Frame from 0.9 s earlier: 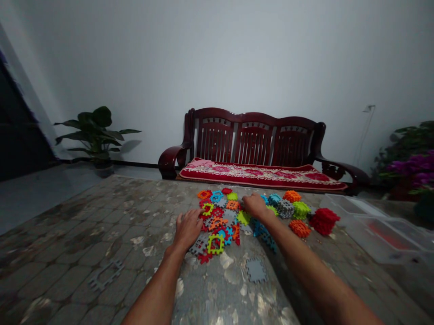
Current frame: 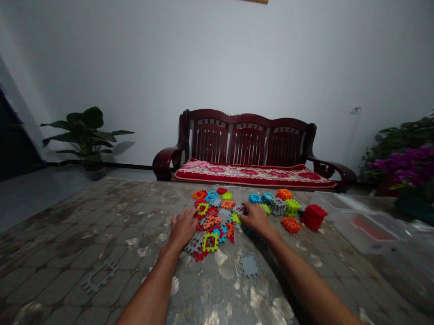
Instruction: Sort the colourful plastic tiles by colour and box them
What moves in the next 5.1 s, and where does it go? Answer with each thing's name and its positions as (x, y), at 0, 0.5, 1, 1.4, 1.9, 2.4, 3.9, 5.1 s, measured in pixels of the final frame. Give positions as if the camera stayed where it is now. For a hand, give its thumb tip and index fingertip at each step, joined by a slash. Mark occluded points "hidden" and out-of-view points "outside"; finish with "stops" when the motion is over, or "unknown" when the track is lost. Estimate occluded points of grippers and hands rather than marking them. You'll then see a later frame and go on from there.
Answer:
grey perforated tile: (239, 210) (268, 199) (279, 202) stops
lime green frame tile: (210, 242) (210, 242) (210, 242) (210, 242) (210, 242) (210, 242) (211, 234) (206, 234)
left hand: (194, 219)/(199, 212) (194, 218)/(200, 212) (194, 218)/(199, 212) (195, 217)/(198, 211) (197, 216)/(199, 210) (200, 225)/(197, 210) (205, 230)/(205, 220) (202, 227)/(206, 222)
right hand: (241, 216)/(241, 205) (268, 203)/(271, 198) (272, 214)/(269, 210) (261, 230)/(258, 226) (253, 231)/(252, 229) (254, 228)/(254, 224) (254, 227)/(254, 223) (249, 231)/(249, 217)

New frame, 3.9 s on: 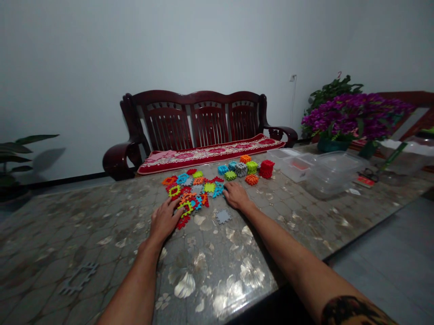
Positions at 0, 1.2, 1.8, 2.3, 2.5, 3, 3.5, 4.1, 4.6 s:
grey square tile: hidden hidden hidden hidden hidden (212, 191) (216, 189) (238, 162) (238, 164)
lime green frame tile: (187, 208) (182, 209) (179, 209) (174, 207) (174, 207) (174, 207) (171, 204) stops
left hand: (181, 207)/(180, 200) (178, 205)/(182, 201) (182, 212)/(182, 200) (175, 211)/(180, 203) (174, 212)/(180, 204) (174, 212)/(179, 204) (168, 205)/(171, 201) stops
right hand: (224, 191)/(224, 188) (220, 195)/(219, 185) (227, 196)/(219, 192) (213, 197)/(214, 192) (210, 196)/(211, 192) (216, 183)/(211, 182) (216, 195)/(214, 185) (237, 166)/(238, 157) (235, 169)/(234, 163)

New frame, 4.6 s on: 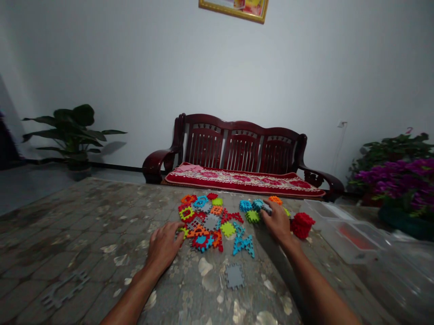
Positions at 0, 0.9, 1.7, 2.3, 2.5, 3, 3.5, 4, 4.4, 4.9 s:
grey square tile: (212, 221) (210, 224) (216, 217) (270, 195) (270, 201) (268, 203) (269, 208) stops
blue tile with grey centre: hidden hidden hidden (216, 226) (216, 226) (216, 226) (219, 222) (221, 218) (227, 226) (224, 227)
left hand: (180, 232)/(185, 228) (187, 236)/(189, 229) (186, 235)/(190, 229) (186, 235)/(189, 229) (186, 235)/(189, 229) (186, 235)/(189, 229) (191, 237)/(191, 226) (193, 249)/(193, 226) (193, 245)/(193, 226) (178, 217)/(181, 213)
right hand: (262, 212)/(261, 203) (223, 226)/(214, 219) (220, 226)/(213, 215) (266, 198)/(271, 199) (267, 202)/(275, 202) (262, 202)/(264, 199) (221, 231)/(209, 222) (227, 220)/(220, 217) (241, 230)/(233, 223) (226, 234)/(226, 221)

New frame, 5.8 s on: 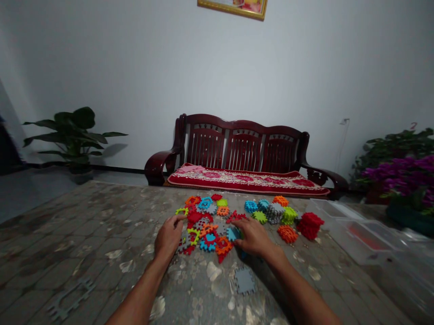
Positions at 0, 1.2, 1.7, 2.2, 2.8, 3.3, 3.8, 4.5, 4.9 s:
blue tile with grey centre: (232, 234) (263, 195) (265, 200) stops
solid blue tile: (210, 239) (210, 239) (210, 239) (210, 239) (209, 238) (222, 218) (225, 224) (224, 226) (244, 203)
right hand: (237, 242)/(231, 224) (263, 199)/(265, 195) (268, 198)/(271, 197) (240, 220)/(236, 218) (213, 247)/(211, 224) (232, 226)/(223, 205) (227, 230)/(229, 215) (225, 233)/(226, 218) (243, 207)/(248, 196)

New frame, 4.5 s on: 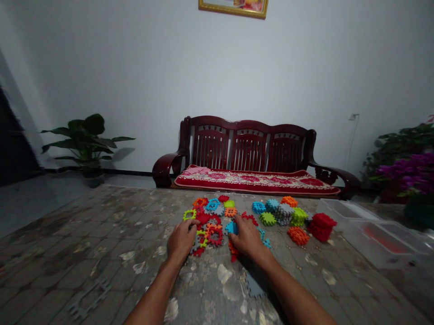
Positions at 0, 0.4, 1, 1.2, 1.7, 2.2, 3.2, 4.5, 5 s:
solid blue tile: (232, 227) (251, 204) (258, 205) stops
orange frame tile: (235, 248) (235, 248) (235, 248) (235, 248) (235, 248) (235, 248) (235, 248) (218, 248) (218, 249)
left hand: (193, 226)/(199, 225) (193, 226)/(199, 224) (192, 226)/(199, 224) (192, 225)/(198, 223) (200, 223)/(205, 221) (215, 202)/(211, 198) (231, 205)/(229, 199) (247, 262)/(251, 255) (210, 214)/(209, 206)
right hand: (233, 235)/(234, 219) (251, 208)/(255, 197) (255, 203)/(258, 199) (253, 223)/(251, 220) (251, 230)/(248, 219) (244, 234)/(244, 219) (244, 233)/(241, 224) (254, 225)/(244, 228) (255, 224)/(248, 220)

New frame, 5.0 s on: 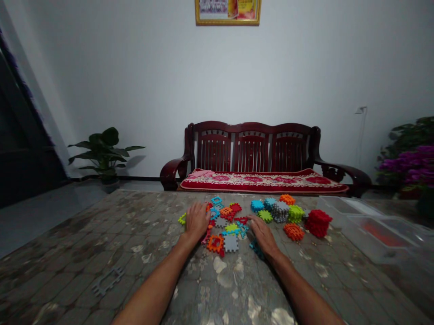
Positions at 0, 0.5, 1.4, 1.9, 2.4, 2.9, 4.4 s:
solid lime green tile: hidden hidden hidden (236, 204) (238, 215) (237, 215) (232, 217)
right hand: (251, 221)/(245, 218) (248, 223)/(242, 221) (247, 223)/(242, 222) (248, 224)/(243, 222) (254, 224)/(249, 218) (242, 216)/(242, 209) (236, 224)/(236, 213)

